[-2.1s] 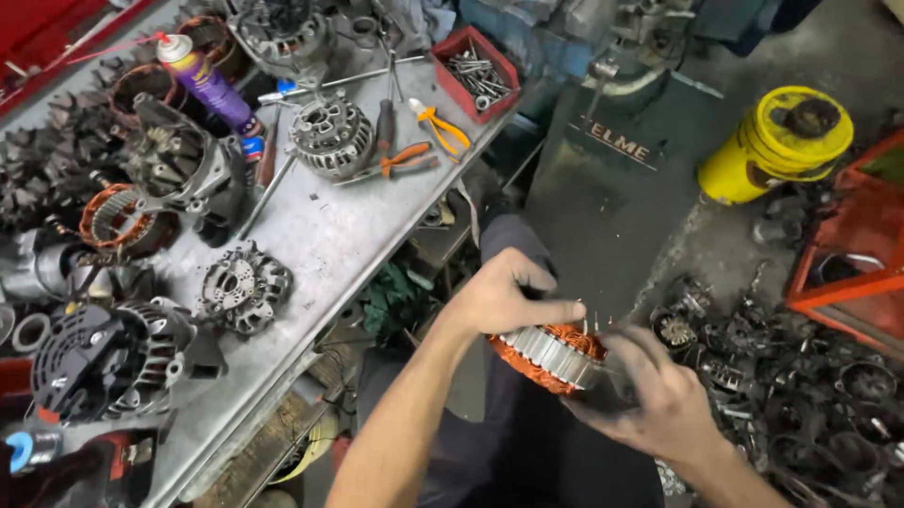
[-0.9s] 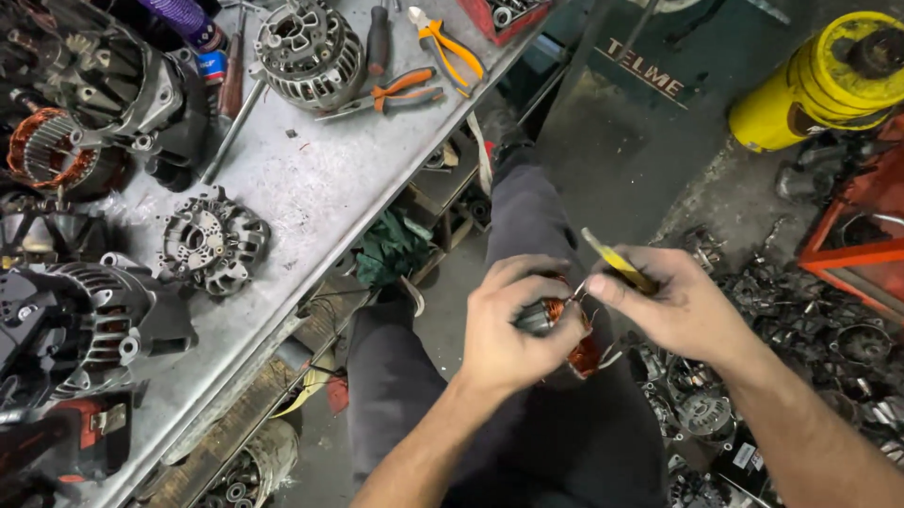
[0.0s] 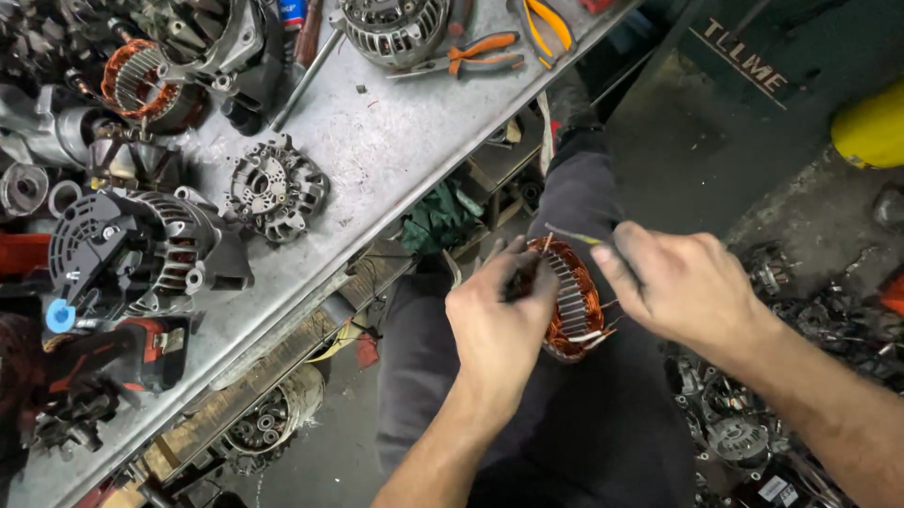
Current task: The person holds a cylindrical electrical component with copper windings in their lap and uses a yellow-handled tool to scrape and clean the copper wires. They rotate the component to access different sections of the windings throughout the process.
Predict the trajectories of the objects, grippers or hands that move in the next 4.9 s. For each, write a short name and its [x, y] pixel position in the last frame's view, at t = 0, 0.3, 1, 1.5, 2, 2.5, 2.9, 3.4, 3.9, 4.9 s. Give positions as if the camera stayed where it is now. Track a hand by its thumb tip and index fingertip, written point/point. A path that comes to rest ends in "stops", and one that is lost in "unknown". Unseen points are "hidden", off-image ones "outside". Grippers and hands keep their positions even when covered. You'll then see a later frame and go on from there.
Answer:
copper-wound stator ring: [561, 301] [561, 299] [567, 296] [583, 305] [591, 313] [585, 312] [581, 312] [546, 296] [542, 305] [584, 309]
yellow-handled knife: [599, 244] [581, 252] [595, 258] [605, 263] [628, 264] [663, 233] [650, 258] [600, 223] [583, 215] [623, 258]
left hand: [543, 268]/[525, 243] [535, 254]/[523, 237] [551, 253]/[535, 242] [576, 261]/[560, 261] [585, 260]/[567, 253] [596, 273]/[581, 270] [586, 272]/[568, 269] [535, 248]/[529, 241] [524, 261]/[521, 257] [588, 266]/[576, 253]
right hand: [600, 252]/[631, 253] [585, 262]/[617, 261] [591, 243]/[642, 258] [611, 276]/[654, 275] [627, 263]/[674, 267] [665, 245]/[716, 264] [644, 262]/[690, 268] [592, 224]/[634, 228] [582, 225]/[629, 233] [622, 266]/[658, 260]

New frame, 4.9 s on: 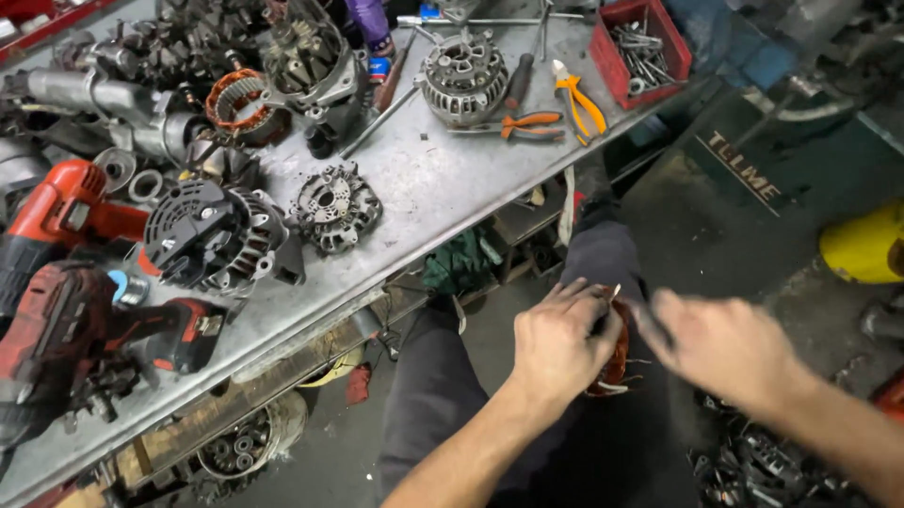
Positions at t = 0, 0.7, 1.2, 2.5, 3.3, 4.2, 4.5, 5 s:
copper-wound stator ring: [607, 350] [602, 336] [594, 336] [611, 378] [602, 381] [579, 410] [582, 411] [597, 434]
yellow-handled knife: [643, 310] [668, 293] [658, 270] [670, 353] [639, 310] [628, 495] [611, 483] [679, 362]
left hand: [614, 311]/[604, 298] [619, 308]/[610, 297] [598, 293]/[592, 277] [622, 333]/[635, 298] [599, 335]/[602, 320] [572, 352]/[564, 336] [580, 351]/[579, 340] [618, 382]/[624, 371]
right hand: [642, 317]/[675, 316] [663, 301]/[706, 313] [655, 274]/[688, 289] [667, 363]/[673, 358] [639, 321]/[662, 313] [631, 432]/[649, 426] [626, 448]/[647, 446] [688, 381]/[695, 360]

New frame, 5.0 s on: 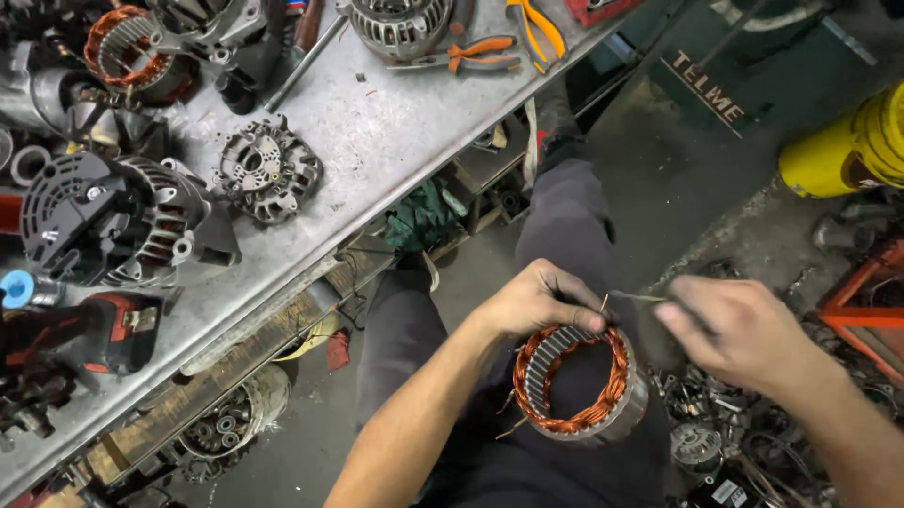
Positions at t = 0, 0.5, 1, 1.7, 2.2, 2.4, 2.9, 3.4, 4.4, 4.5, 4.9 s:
copper-wound stator ring: [579, 381] [581, 370] [584, 382] [586, 381] [595, 384] [612, 392] [617, 399] [598, 392] [597, 314] [594, 317] [587, 314]
yellow-handled knife: [658, 301] [637, 281] [638, 316] [644, 311] [663, 312] [668, 315] [674, 336] [672, 433] [692, 279] [694, 263] [653, 257]
left hand: [597, 328]/[603, 315] [594, 307]/[599, 298] [603, 323]/[604, 312] [605, 324]/[607, 311] [616, 324]/[616, 314] [636, 337]/[629, 319] [642, 351]/[642, 335] [609, 331]/[618, 319] [610, 258]/[605, 250] [604, 259]/[606, 253] [602, 262]/[594, 264]
right hand: [668, 318]/[674, 296] [648, 273]/[686, 272] [654, 316]/[680, 301] [654, 311]/[689, 299] [661, 313]/[690, 302] [672, 320]/[702, 311] [674, 345]/[695, 332] [678, 394]/[686, 382] [642, 348]/[670, 333] [685, 283]/[702, 262] [657, 244]/[697, 257]

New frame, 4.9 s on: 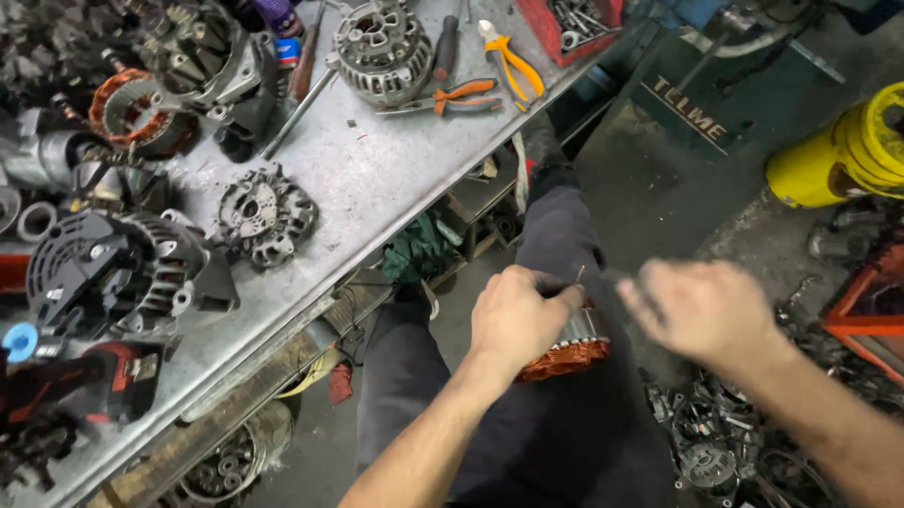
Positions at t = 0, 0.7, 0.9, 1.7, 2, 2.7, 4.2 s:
copper-wound stator ring: [569, 343] [588, 354] [591, 355] [602, 356] [608, 366] [619, 377] [567, 360]
yellow-handled knife: [630, 282] [661, 289] [672, 291] [658, 272] [674, 280] [683, 267] [614, 319]
left hand: [579, 292]/[573, 293] [594, 308]/[589, 305] [599, 309]/[590, 312] [613, 309]/[603, 313] [622, 318]/[610, 320] [632, 325]/[621, 328] [582, 328]/[581, 321]
right hand: [632, 270]/[672, 280] [642, 284]/[691, 302] [657, 279]/[703, 299] [654, 297]/[700, 312] [668, 283]/[715, 304] [679, 284]/[725, 303] [617, 315]/[655, 319]

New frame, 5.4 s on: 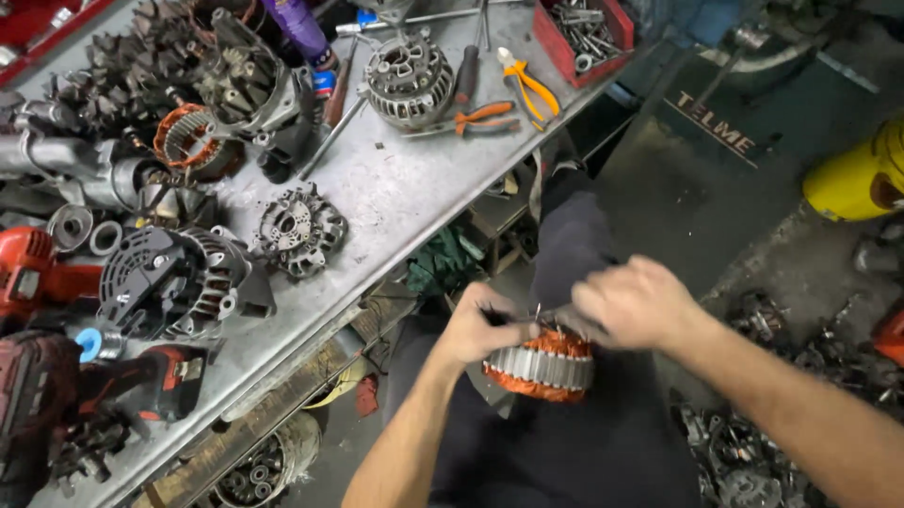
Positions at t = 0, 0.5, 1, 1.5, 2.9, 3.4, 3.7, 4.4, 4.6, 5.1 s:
copper-wound stator ring: [540, 361] [578, 374] [611, 366] [611, 375] [581, 321] [586, 317] [589, 317] [632, 311] [635, 313] [647, 311]
yellow-handled knife: [572, 315] [663, 334] [679, 382] [666, 306] [686, 315] [687, 311] [693, 307] [717, 297] [725, 301] [733, 302]
left hand: [533, 333]/[522, 336] [521, 307]/[541, 299] [569, 303]/[581, 309] [582, 316]/[590, 318] [548, 294]/[539, 272] [584, 325]/[581, 304] [588, 322]/[592, 299] [652, 301]/[639, 278] [654, 288]/[641, 285] [678, 317]/[651, 289]
right hand: [573, 318]/[600, 308] [672, 351]/[674, 317] [677, 396]/[681, 373] [674, 323]/[698, 309] [598, 364]/[648, 302] [603, 366]/[641, 301] [613, 360]/[656, 320] [659, 342]/[681, 311] [658, 341]/[684, 307] [684, 348]/[702, 317]

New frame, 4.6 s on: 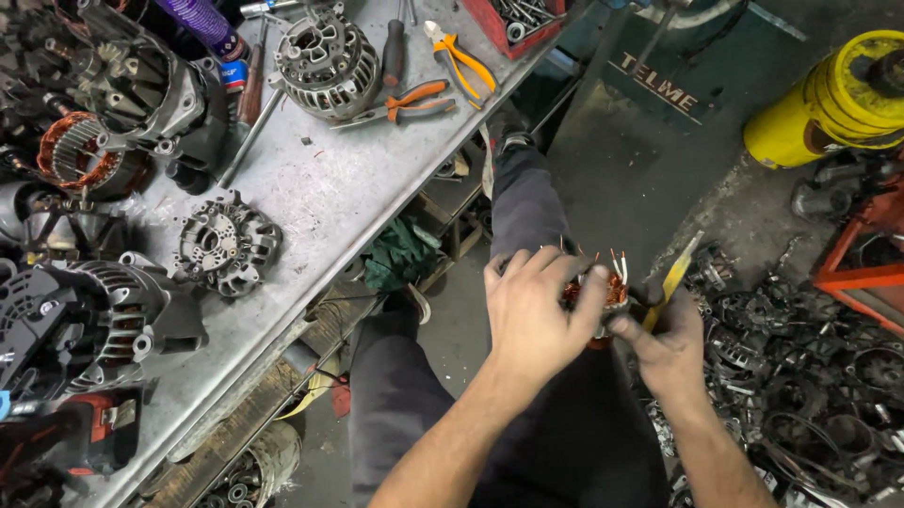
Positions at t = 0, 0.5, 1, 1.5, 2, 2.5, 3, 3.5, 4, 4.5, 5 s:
copper-wound stator ring: [586, 298] [595, 300] [611, 293] [615, 293] [622, 294] [606, 301] [587, 296] [582, 299] [580, 303] [577, 303] [571, 307]
yellow-handled knife: [674, 275] [682, 273] [678, 275] [685, 323] [686, 321] [701, 266] [659, 273] [637, 294] [627, 296] [625, 304] [665, 271]
left hand: [600, 274]/[588, 271] [626, 304]/[598, 275] [640, 308]/[627, 301] [645, 313]/[627, 303] [652, 315]/[636, 305] [638, 319]/[618, 318] [625, 307]/[601, 306] [625, 309]/[605, 310] [629, 310]/[604, 313] [626, 316]/[601, 316] [619, 321]/[601, 317]
right hand: [612, 322]/[636, 283] [637, 325]/[654, 291] [681, 288]/[723, 308] [667, 316]/[724, 335] [676, 320]/[722, 332] [702, 279]/[748, 302] [665, 298]/[664, 287] [649, 315]/[652, 292] [635, 313]/[658, 320] [629, 321]/[658, 321] [668, 288]/[702, 305]

